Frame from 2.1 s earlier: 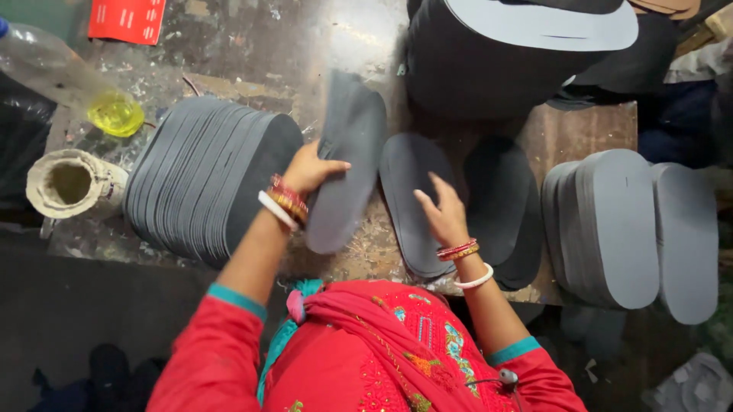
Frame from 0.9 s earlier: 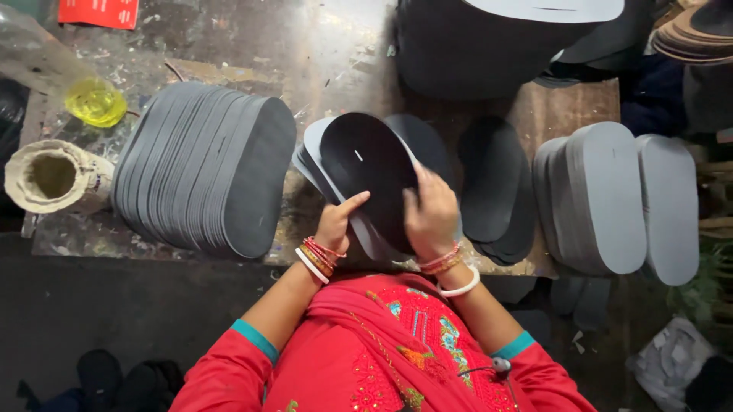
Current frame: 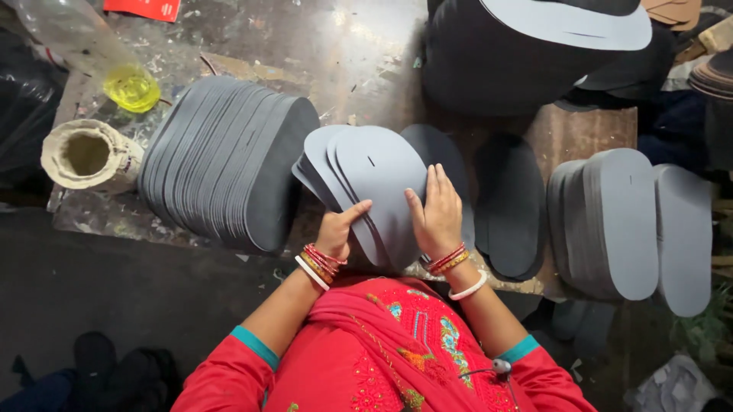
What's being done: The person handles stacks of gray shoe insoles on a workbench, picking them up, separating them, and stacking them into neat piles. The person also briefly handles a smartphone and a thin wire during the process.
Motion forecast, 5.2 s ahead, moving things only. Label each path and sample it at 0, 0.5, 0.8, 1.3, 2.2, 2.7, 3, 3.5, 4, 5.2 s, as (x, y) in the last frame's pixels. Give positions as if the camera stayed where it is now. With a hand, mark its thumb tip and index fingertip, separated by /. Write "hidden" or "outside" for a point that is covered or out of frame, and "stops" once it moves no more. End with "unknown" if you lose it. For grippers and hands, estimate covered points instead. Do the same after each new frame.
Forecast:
bunch of gray and black insoles: (364, 195) (360, 194) (361, 195) (352, 196) (379, 195) (366, 189) (351, 190) (362, 188) (370, 184) (374, 184)
gray insole: (384, 195) (441, 188) (441, 188) (441, 188) hidden hidden hidden hidden hidden hidden
black insole: hidden (382, 196) (441, 184) (507, 202) hidden hidden hidden hidden hidden hidden
gray insole: hidden hidden (379, 197) (386, 193) (443, 183) (443, 183) hidden hidden hidden hidden
gray insole: hidden hidden hidden hidden (396, 193) (381, 187) (445, 170) (443, 184) (442, 197) hidden
black insole: hidden hidden hidden hidden hidden hidden (369, 189) (422, 187) (505, 202) hidden
left hand: (365, 205)/(366, 196) (360, 206)/(361, 197) (370, 205)/(373, 200) (371, 204)/(373, 197) (375, 206)/(382, 200) (365, 205)/(371, 201) (348, 200)/(353, 193) (380, 204)/(382, 210) (359, 196)/(372, 191) (361, 196)/(373, 192)
right hand: (413, 192)/(431, 167) (460, 183)/(469, 167) (484, 195)/(489, 177) (423, 197)/(433, 170) (456, 190)/(472, 168) (414, 192)/(425, 174) (473, 177)/(480, 159) (455, 188)/(451, 183) (528, 206)/(551, 196) (502, 194)/(522, 180)

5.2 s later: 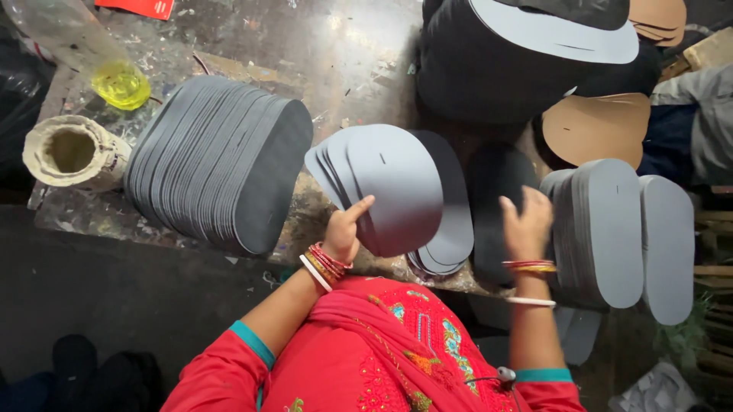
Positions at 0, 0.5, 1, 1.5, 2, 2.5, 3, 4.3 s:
bunch of gray and black insoles: (378, 189) (351, 195) (374, 186) (353, 182) (373, 191) (378, 192) (377, 186) (356, 197)
gray insole: (395, 189) (442, 190) (468, 197) (468, 197) hidden hidden hidden hidden
black insole: hidden (372, 194) (509, 189) (509, 210) (509, 210) (509, 210) (509, 210) hidden
left hand: (364, 200)/(377, 197) (350, 200)/(350, 191) (364, 194)/(379, 188) (370, 196)/(378, 191) (375, 210)/(384, 206) (385, 208)/(393, 198) (384, 206)/(386, 197) (353, 199)/(361, 194)
right hand: (504, 201)/(523, 188) (478, 189)/(481, 167) (534, 194)/(538, 198) (427, 198)/(440, 169) (408, 196)/(416, 173) (411, 204)/(426, 180) (423, 208)/(436, 186) (411, 197)/(416, 169)

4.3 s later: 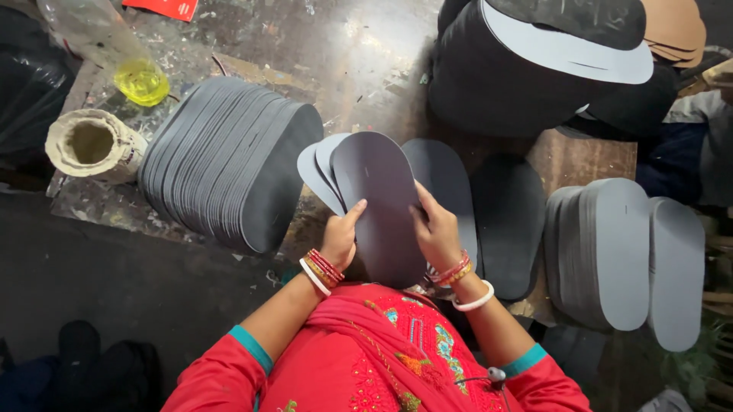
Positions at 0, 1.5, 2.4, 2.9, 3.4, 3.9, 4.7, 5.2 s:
bunch of gray and black insoles: (364, 200) (366, 202) (372, 190) (336, 188) (381, 187) hidden hidden hidden
bunch of gray and black insoles: hidden hidden hidden hidden hidden hidden (271, 168) (346, 180)
gray insole: hidden (379, 208) (383, 196) (427, 191) (432, 186) hidden hidden hidden
black insole: hidden hidden hidden (354, 189) (496, 188) (515, 211) stops
gray insole: hidden hidden hidden hidden (381, 187) (443, 191) (454, 194) (454, 194)
left hand: (361, 203)/(369, 198) (358, 202)/(366, 197) (365, 199)/(368, 191) (338, 193)/(341, 190) (381, 198)/(385, 195) (382, 193)/(376, 180) (229, 231)/(229, 221) (282, 208)/(326, 175)
right hand: (419, 204)/(425, 176) (429, 201)/(442, 182) (401, 207)/(431, 179) (454, 202)/(458, 168) (517, 203)/(525, 201) (467, 198)/(478, 174) (314, 177)/(279, 159) (364, 184)/(359, 157)

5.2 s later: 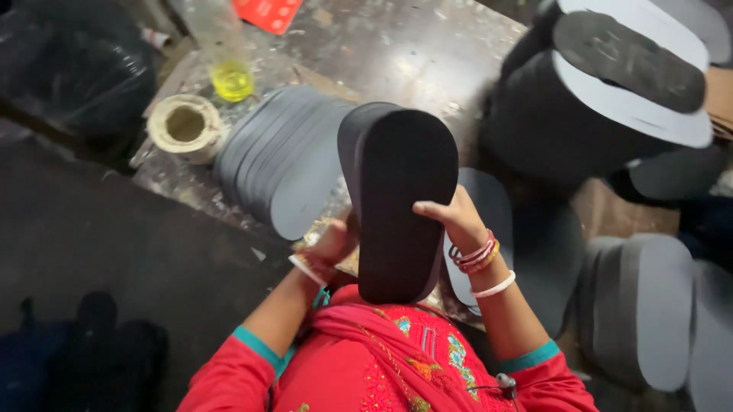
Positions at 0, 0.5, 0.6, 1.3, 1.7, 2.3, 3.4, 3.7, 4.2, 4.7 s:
bunch of gray and black insoles: (399, 200) (425, 220) (418, 217) (399, 223) (375, 215) (413, 228) (416, 227) (422, 228) (408, 225) (417, 226)
black insole: (403, 204) (446, 214) (446, 215) (557, 270) (557, 270) hidden hidden hidden hidden hidden
gray insole: hidden hidden hidden (429, 225) (432, 232) (479, 242) hidden hidden hidden hidden
black insole: hidden hidden hidden hidden (379, 197) (545, 238) hidden hidden hidden hidden
black insole: hidden hidden hidden hidden hidden hidden (542, 246) (553, 274) (553, 274) hidden
gray insole: hidden hidden hidden hidden hidden hidden (424, 229) (437, 231) (480, 243) (486, 245)
black insole: hidden hidden hidden hidden hidden hidden hidden hidden (422, 227) (543, 260)
left hand: (335, 214)/(378, 192) (422, 240)/(429, 231) (422, 239)/(428, 228) (397, 234)/(400, 228) (385, 232)/(388, 228) (401, 233)/(405, 228) (405, 232)/(408, 228) (418, 238)/(421, 233) (401, 232)/(402, 227) (412, 236)/(416, 233)
right hand: (417, 207)/(415, 181) (467, 224)/(497, 198) (474, 234)/(484, 204) (480, 231)/(485, 212) (488, 236)/(491, 214) (560, 251)/(570, 252) (568, 254)/(571, 261) (486, 232)/(507, 215) (486, 229)/(493, 220) (532, 245)/(559, 234)

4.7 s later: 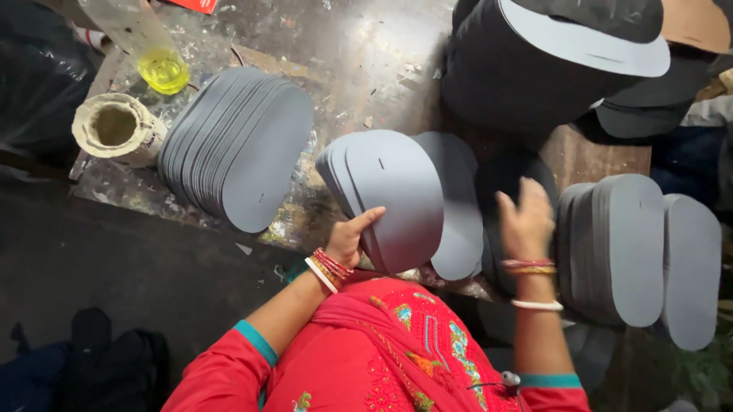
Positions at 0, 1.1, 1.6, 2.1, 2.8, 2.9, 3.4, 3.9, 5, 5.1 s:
bunch of gray and black insoles: (381, 200) (391, 202) (360, 202) (369, 200) (365, 202) (367, 204) (369, 204) (386, 202) stops
gray insole: hidden (398, 205) (449, 188) (446, 205) hidden hidden hidden hidden hidden hidden
black insole: hidden hidden (377, 201) (512, 212) (522, 219) (522, 219) (522, 219) hidden hidden hidden
gray insole: hidden hidden hidden hidden (384, 199) (388, 201) (450, 205) (450, 205) hidden hidden
black insole: hidden hidden hidden hidden hidden hidden (394, 201) (513, 213) hidden hidden
left hand: (377, 211)/(382, 207) (376, 212)/(377, 201) (356, 207)/(356, 197) (355, 208)/(363, 204) (362, 210)/(362, 199) (367, 210)/(365, 197) (368, 209)/(364, 196) (373, 208)/(377, 199) (373, 204)/(382, 200) (379, 206)/(387, 203)
right hand: (500, 199)/(525, 182) (502, 207)/(529, 190) (476, 190)/(481, 167) (534, 206)/(547, 202) (475, 187)/(486, 168) (437, 197)/(456, 174) (458, 192)/(473, 178) (511, 206)/(534, 193) (516, 209)/(542, 197) (498, 201)/(519, 184)

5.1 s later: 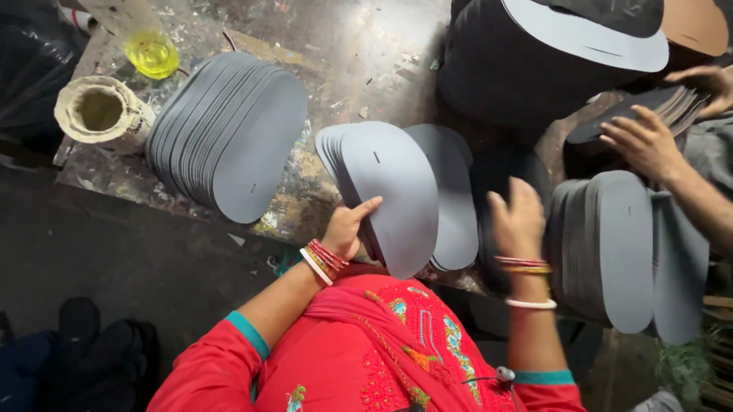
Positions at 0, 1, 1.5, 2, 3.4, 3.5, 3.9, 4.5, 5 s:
bunch of gray and black insoles: (381, 197) (401, 186) (404, 147) (395, 152) (345, 151) (345, 151) (345, 151) (338, 187) (367, 190)
black insole: hidden (531, 177) (434, 138) (404, 154) (344, 156) (344, 156) (344, 156) (341, 184) hidden
gray insole: hidden (397, 226) (347, 199) (324, 187) (454, 160) (467, 170) (462, 183) stops
black insole: hidden hidden hidden hidden (360, 178) (357, 182) (481, 181) (517, 218) (517, 218)
left hand: (375, 199)/(382, 195) (375, 197)/(387, 194) (344, 203)/(347, 192) (325, 201)/(323, 185) (378, 185)/(382, 179) (368, 184)/(371, 176) (375, 200)/(373, 179) (314, 204)/(309, 198) (363, 179)/(344, 176)
right hand: (495, 195)/(516, 178) (550, 193)/(554, 182) (472, 135)/(471, 122) (391, 183)/(389, 147) (462, 183)/(471, 157) (472, 183)/(486, 160) (510, 193)/(522, 178) (372, 197)/(379, 172) (364, 205)/(372, 170)

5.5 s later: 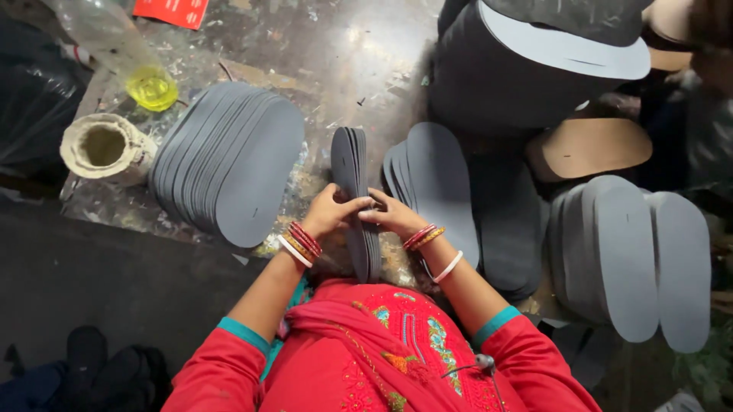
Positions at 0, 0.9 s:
bunch of gray and black insoles: (356, 200) (57, 77)
left hand: (365, 199)/(346, 198) (106, 118)/(106, 101)
right hand: (364, 213)/(364, 195) (593, 156)/(597, 161)

